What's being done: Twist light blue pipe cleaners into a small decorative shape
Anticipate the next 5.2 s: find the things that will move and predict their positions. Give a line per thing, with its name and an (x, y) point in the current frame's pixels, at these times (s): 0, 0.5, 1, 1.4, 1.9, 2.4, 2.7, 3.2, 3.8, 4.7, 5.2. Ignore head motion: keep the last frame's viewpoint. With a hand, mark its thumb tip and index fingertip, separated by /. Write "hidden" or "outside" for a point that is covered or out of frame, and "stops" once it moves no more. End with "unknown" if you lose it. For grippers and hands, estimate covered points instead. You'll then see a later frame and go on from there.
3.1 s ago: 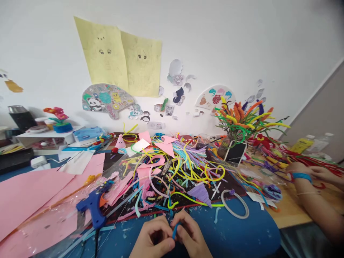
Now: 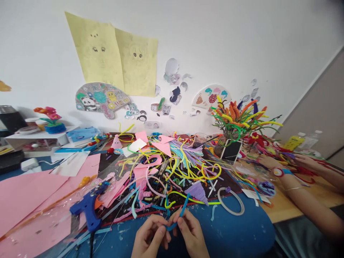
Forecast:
light blue pipe cleaner: (179, 217) (179, 222) (179, 225) (177, 227) (176, 229) (182, 220) (181, 222) stops
left hand: (165, 224)/(168, 225) (166, 228)/(168, 228) (162, 225)/(165, 233) (163, 227)/(165, 238) (164, 230)/(166, 242) (167, 224)/(168, 229) (166, 223)/(166, 226) (167, 228)/(167, 221) (170, 231)/(169, 220) (169, 234)/(172, 224) (169, 240)/(176, 231)
right hand: (179, 217)/(172, 224) (178, 225)/(170, 231) (176, 229)/(169, 235) (176, 231)/(169, 237) (175, 235)/(170, 242) (180, 221)/(175, 226) (177, 225)/(173, 230) (177, 226)/(175, 233) (178, 224)/(176, 232) (179, 226)/(176, 233) (179, 229)/(175, 235)

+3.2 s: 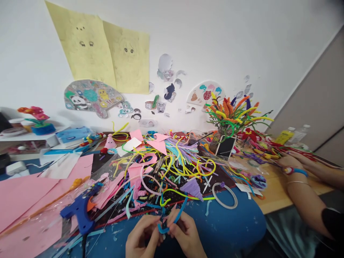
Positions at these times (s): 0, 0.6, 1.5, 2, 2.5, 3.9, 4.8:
light blue pipe cleaner: (175, 221) (176, 220) (177, 220) (176, 221) (175, 221) (175, 221) (167, 219)
left hand: (160, 227)/(160, 220) (163, 229)/(163, 218) (163, 232)/(165, 222) (163, 238)/(169, 229) (163, 236)/(169, 225) (163, 232)/(164, 225) (160, 226)/(159, 235)
right hand: (170, 224)/(169, 231) (171, 222)/(170, 230) (172, 224)/(169, 231) (172, 226)/(168, 232) (171, 226)/(169, 231) (172, 226)/(170, 232) (162, 230)/(164, 233)

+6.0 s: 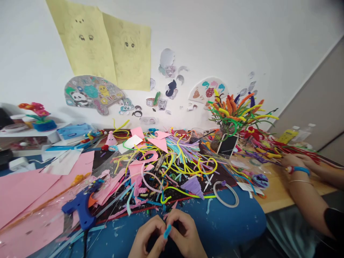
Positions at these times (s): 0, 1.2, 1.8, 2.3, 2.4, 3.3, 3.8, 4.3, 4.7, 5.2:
light blue pipe cleaner: (167, 232) (178, 221) (171, 219) (170, 215) (174, 218) (175, 214) (173, 213) (177, 218) (176, 217) (171, 216)
left hand: (167, 234)/(165, 243) (160, 226)/(162, 232) (162, 224)/(164, 232) (163, 223)/(163, 232) (161, 221)/(162, 230) (163, 230)/(168, 228) (164, 229)/(169, 234) (161, 222)/(164, 225) (161, 223)/(163, 234) (169, 229)/(168, 241)
right hand: (166, 227)/(168, 233) (166, 226)/(164, 229) (167, 224)/(166, 229) (167, 226)/(167, 231) (166, 227)/(166, 230) (171, 221)/(167, 226) (171, 221)/(168, 227) (167, 224)/(165, 226) (169, 223)/(167, 226) (171, 220)/(168, 225)

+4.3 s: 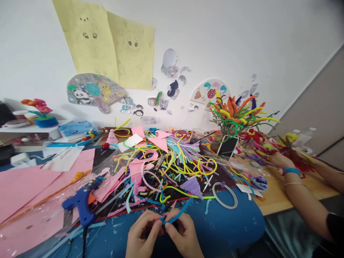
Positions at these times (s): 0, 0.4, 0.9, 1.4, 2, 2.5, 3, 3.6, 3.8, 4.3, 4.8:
left hand: (160, 221)/(163, 224) (160, 221)/(161, 232) (167, 227)/(166, 239) (159, 219)/(162, 222) (166, 225)/(166, 237) (162, 223)/(167, 217) (166, 228)/(168, 227) (165, 228)/(166, 233) (165, 228)/(167, 226) (162, 227)/(167, 227) (167, 225)/(169, 230)
right hand: (166, 223)/(164, 224) (168, 221)/(165, 224) (170, 219)/(167, 224) (169, 221)/(169, 226) (171, 220)/(170, 224) (171, 221)/(170, 223) (173, 220)/(170, 222) (172, 219)/(170, 224) (173, 219)/(171, 222) (172, 219)/(169, 223) (172, 215)/(169, 220)

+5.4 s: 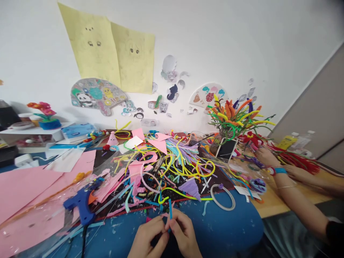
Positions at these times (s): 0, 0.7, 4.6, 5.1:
light blue pipe cleaner: (171, 216) (166, 227) (168, 221) (166, 217)
left hand: (168, 230)/(166, 242) (154, 216)/(157, 221) unknown
right hand: (170, 218)/(166, 232) (177, 215)/(173, 226) (179, 213)/(175, 207) (176, 212)/(172, 203)

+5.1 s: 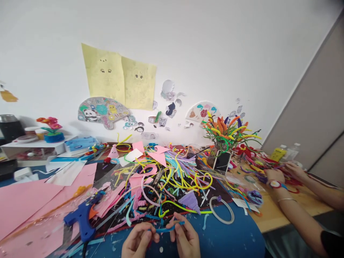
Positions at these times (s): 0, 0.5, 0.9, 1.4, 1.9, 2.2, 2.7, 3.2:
light blue pipe cleaner: (168, 229) (164, 228) (164, 230) (163, 232) (160, 232) stops
right hand: (178, 224)/(174, 216) (177, 225)/(172, 219) (176, 227)/(171, 223) (175, 229)/(170, 225) (173, 229)/(167, 226) (172, 229)/(165, 230) (174, 231)/(166, 233) (174, 231)/(166, 232)

